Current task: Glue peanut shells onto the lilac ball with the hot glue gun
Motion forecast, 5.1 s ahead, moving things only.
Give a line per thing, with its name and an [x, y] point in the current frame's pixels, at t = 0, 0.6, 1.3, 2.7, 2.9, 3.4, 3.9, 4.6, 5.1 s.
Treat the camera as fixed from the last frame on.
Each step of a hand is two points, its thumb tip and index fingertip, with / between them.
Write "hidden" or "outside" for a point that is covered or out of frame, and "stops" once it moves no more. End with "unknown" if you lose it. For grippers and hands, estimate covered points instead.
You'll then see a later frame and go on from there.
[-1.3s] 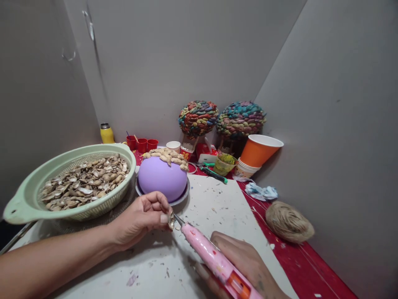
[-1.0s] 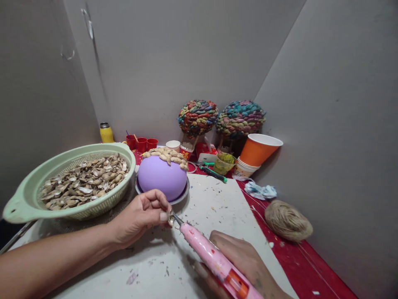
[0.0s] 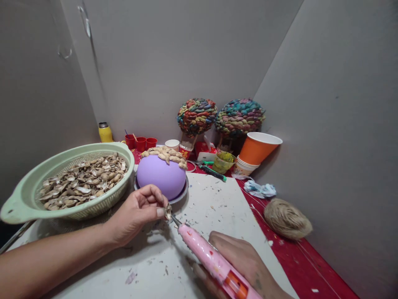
pink hot glue gun: [214, 263] [215, 266] [216, 261] [214, 265] [214, 264] [214, 265] [213, 265] [212, 263] [218, 219]
peanut shell: [169, 212] [168, 212] [171, 220] [170, 215] [170, 214] [170, 211] [168, 210] [168, 212] [163, 237]
left hand: [167, 213]/[159, 204] [168, 213]/[159, 203] [172, 222]/[166, 211] [170, 216]/[161, 206] [170, 216]/[161, 207] [170, 214]/[161, 205] [168, 209]/[159, 202] [168, 211]/[161, 204] [162, 243]/[154, 221]
right hand: [204, 261]/[215, 276] [204, 262]/[219, 281] [205, 256]/[214, 273] [204, 259]/[219, 280] [203, 259]/[215, 279] [202, 260]/[216, 279] [202, 261]/[214, 278] [207, 258]/[225, 278] [214, 222]/[221, 226]

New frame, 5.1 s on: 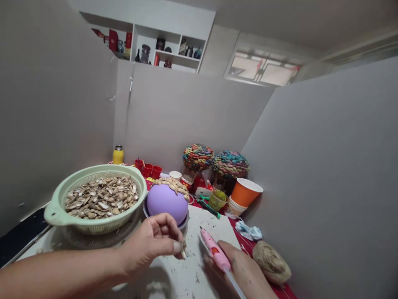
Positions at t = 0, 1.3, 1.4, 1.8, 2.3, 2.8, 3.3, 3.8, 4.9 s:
left hand: [185, 253]/[176, 238] [169, 182]/[169, 187] [170, 182]/[171, 187] [170, 184]/[171, 188] [170, 186]/[174, 189] [171, 186]/[172, 191] [170, 185]/[173, 187] [167, 189]/[173, 172] [168, 191]/[174, 177]
right hand: [212, 255]/[218, 261] [178, 181]/[170, 178] [178, 182]/[170, 178] [178, 182]/[170, 179] [178, 183]/[170, 178] [179, 183]/[171, 179] [180, 183]/[172, 179] [182, 185]/[174, 180] [175, 194]/[173, 179]

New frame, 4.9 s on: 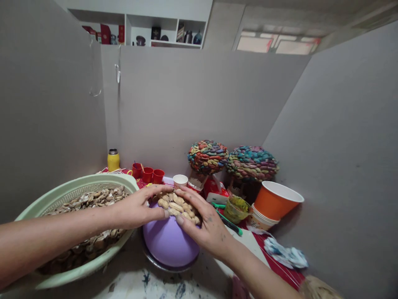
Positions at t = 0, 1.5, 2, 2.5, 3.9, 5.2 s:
pink hot glue gun: [239, 289] [239, 289] [239, 289] [239, 289] outside outside
left hand: [167, 215]/[175, 191] outside outside outside outside outside
right hand: [178, 217]/[174, 194] [185, 215]/[181, 193] outside unknown

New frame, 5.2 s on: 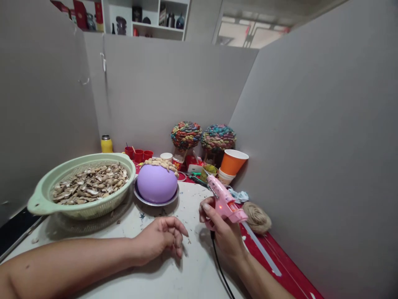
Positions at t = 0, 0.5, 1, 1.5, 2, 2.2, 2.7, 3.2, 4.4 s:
pink hot glue gun: [225, 203] [232, 191] [216, 195] [216, 196] [215, 196] [214, 195] [214, 196] [218, 199] [221, 200]
left hand: [174, 248]/[185, 236] [182, 256]/[197, 265] [188, 265]/[201, 266] [193, 261]/[197, 264] [192, 263]/[199, 266] [191, 262]/[199, 265] [193, 262]/[197, 264] [187, 264]/[194, 266] [174, 260]/[185, 218]
right hand: [204, 202]/[205, 212] [212, 188]/[211, 195] [201, 195]/[200, 199] [199, 197]/[197, 199] [198, 198]/[196, 198] [197, 199]/[196, 200] [199, 198]/[196, 199] [201, 200]/[199, 201] [202, 196]/[202, 200]

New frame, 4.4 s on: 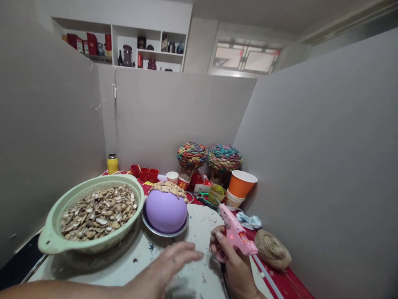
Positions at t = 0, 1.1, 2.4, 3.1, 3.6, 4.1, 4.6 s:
pink hot glue gun: [235, 232] [209, 193] [217, 203] [208, 200] [209, 199] [209, 196] [215, 198]
lilac ball partly covered with peanut shells: [167, 208] [170, 207] [176, 205] [171, 207] [169, 206] stops
left hand: outside/[203, 260] [162, 171]/[161, 171] [156, 195]/[155, 182] [157, 189]/[155, 180] [162, 194]/[156, 178] [155, 219]/[149, 194] outside/[198, 289]
right hand: [217, 231]/[216, 232] [197, 190]/[195, 187] [199, 205]/[198, 203] [195, 202]/[192, 194] [198, 199]/[195, 192] [200, 194]/[197, 192] [203, 195]/[201, 193]

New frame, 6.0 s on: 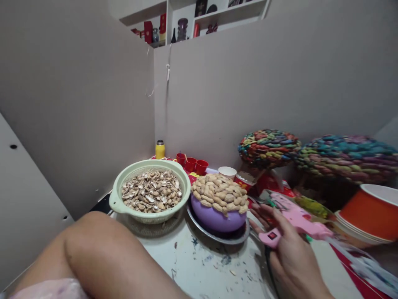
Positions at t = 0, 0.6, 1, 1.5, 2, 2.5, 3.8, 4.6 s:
pink hot glue gun: [294, 219] [291, 217] [293, 217] [294, 215] [292, 211] [294, 212] [291, 211] [290, 212]
peanut shell: hidden hidden hidden [183, 166] [222, 218] [242, 223] [236, 210] [229, 204]
right hand: [268, 210]/[264, 204] [271, 208]/[267, 206] [272, 207]/[266, 205] [272, 205]/[265, 203] [273, 204]/[261, 196] [275, 204]/[261, 196] [271, 205]/[262, 194] [271, 206]/[262, 195]

